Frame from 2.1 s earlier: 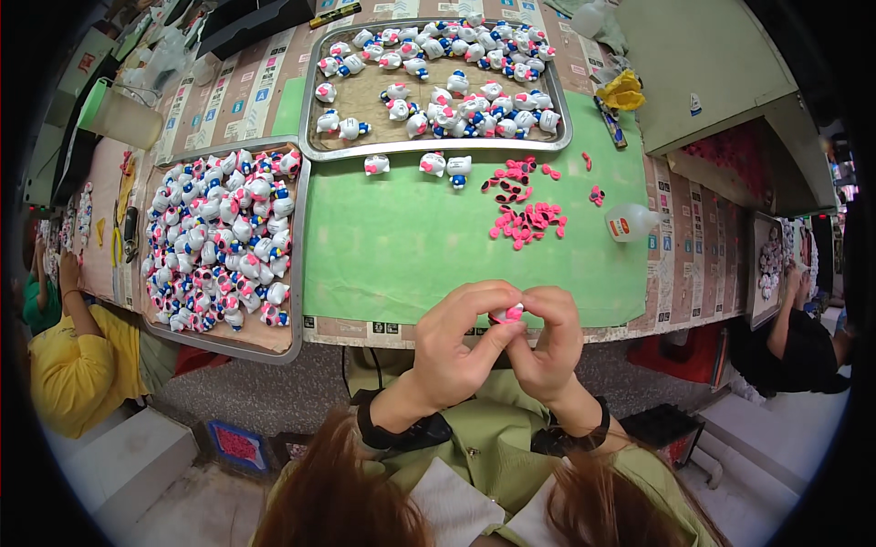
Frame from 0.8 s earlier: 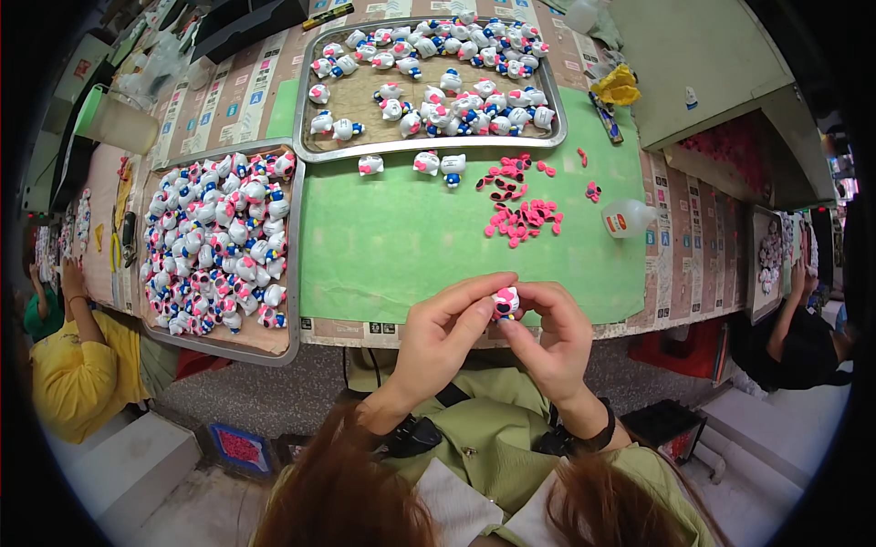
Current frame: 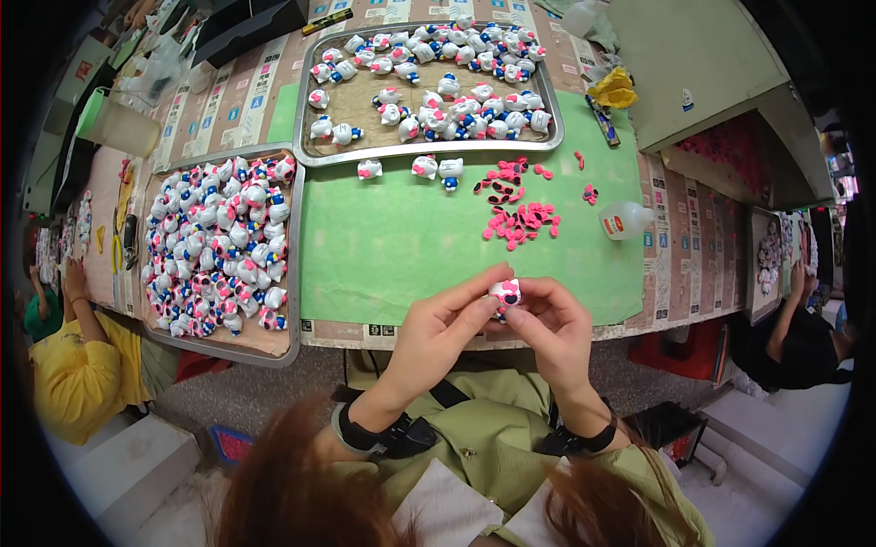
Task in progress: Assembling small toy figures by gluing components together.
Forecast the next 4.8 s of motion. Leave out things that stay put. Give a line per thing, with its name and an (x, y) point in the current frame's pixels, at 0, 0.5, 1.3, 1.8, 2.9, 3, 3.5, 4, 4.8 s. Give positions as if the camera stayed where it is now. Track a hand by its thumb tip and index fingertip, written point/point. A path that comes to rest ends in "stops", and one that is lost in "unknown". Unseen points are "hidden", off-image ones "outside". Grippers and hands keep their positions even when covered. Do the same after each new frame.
white cat toy figure: (504, 297) (500, 300) (497, 306) (501, 305) (498, 294) (499, 295) (498, 296) (492, 300) (481, 305)
left hand: (488, 299)/(506, 273) (493, 310)/(501, 283) (491, 307)/(497, 283) (488, 304)/(500, 284) (485, 290)/(496, 271) (485, 292)/(496, 270) (479, 290)/(495, 270) (487, 296)/(497, 283) (473, 295)/(477, 285)
right hand: (512, 313)/(510, 286) (519, 306)/(510, 284) (519, 301)/(508, 292) (516, 309)/(514, 284) (497, 316)/(510, 275) (497, 316)/(510, 275) (497, 316)/(509, 275) (496, 320)/(506, 280) (482, 324)/(489, 285)

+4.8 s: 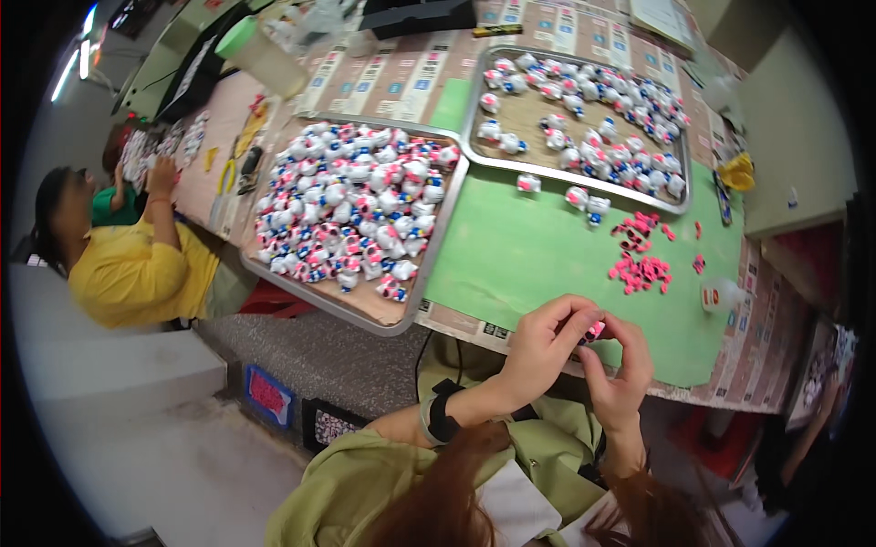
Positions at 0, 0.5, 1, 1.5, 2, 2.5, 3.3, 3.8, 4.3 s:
white cat toy figure: (528, 183) (528, 183) (543, 225) (557, 271) (598, 306) (598, 311) (598, 311) (596, 308) (573, 289)
translucent glue bottle: (720, 295) (720, 295) (720, 295) (723, 300) (675, 348) (680, 375) (688, 370) (685, 368) (722, 296)
left hand: (591, 321)/(595, 313) (431, 247)/(419, 221) (542, 195)/(531, 182) (559, 280)/(558, 254) (590, 319)/(598, 281) (591, 333)/(596, 295) (592, 328)/(594, 293) (590, 326)/(591, 291) (570, 306)/(569, 270)
right hand: (586, 349)/(606, 317) (636, 341)/(653, 315) (719, 309)/(751, 297) (715, 300)/(722, 290) (659, 360)/(677, 331) (640, 396)/(690, 364) (657, 389)/(698, 362) (651, 382)/(692, 359) (721, 302)/(739, 300)

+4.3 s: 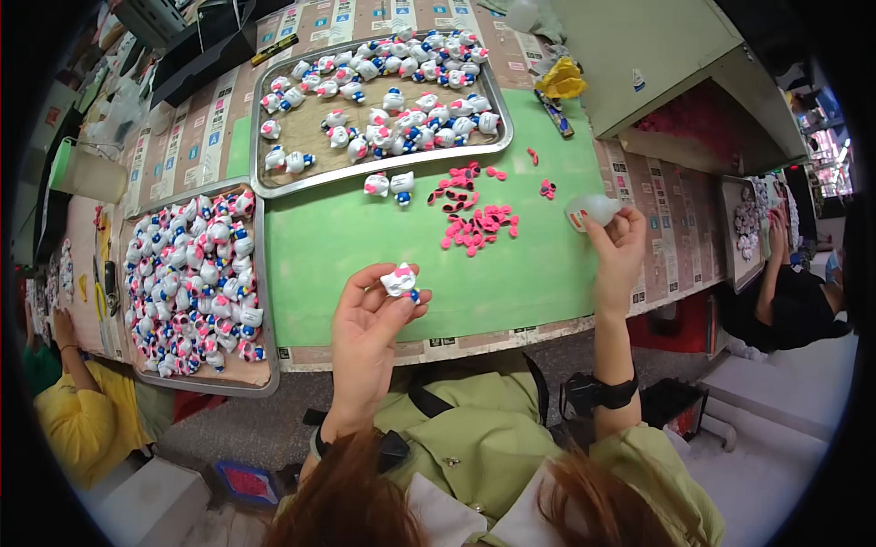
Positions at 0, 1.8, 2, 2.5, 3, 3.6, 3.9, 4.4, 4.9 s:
white cat toy figure: (401, 283) (460, 303) (466, 316) (462, 314) (469, 328) (468, 335) (472, 323) (468, 324) (460, 315)
small pink plastic piece: hidden (460, 315) (462, 326) (463, 324) (470, 337) (471, 345) (472, 335) (469, 334) (455, 304)
left hand: (406, 301)/(393, 265) (457, 316)/(458, 281) (458, 330)/(462, 304) (458, 333)/(459, 297) (462, 340)/(466, 311) (462, 345)/(464, 322) (464, 341)/(468, 309) (456, 341)/(463, 306) (446, 313)/(466, 283)
right hand: (592, 219)/(614, 207) (481, 316)/(474, 292) (478, 327)/(476, 304) (480, 327)/(474, 299) (481, 342)/(478, 307) (480, 350)/(477, 319) (485, 341)/(481, 305) (480, 343)/(478, 304) (464, 336)/(469, 298)

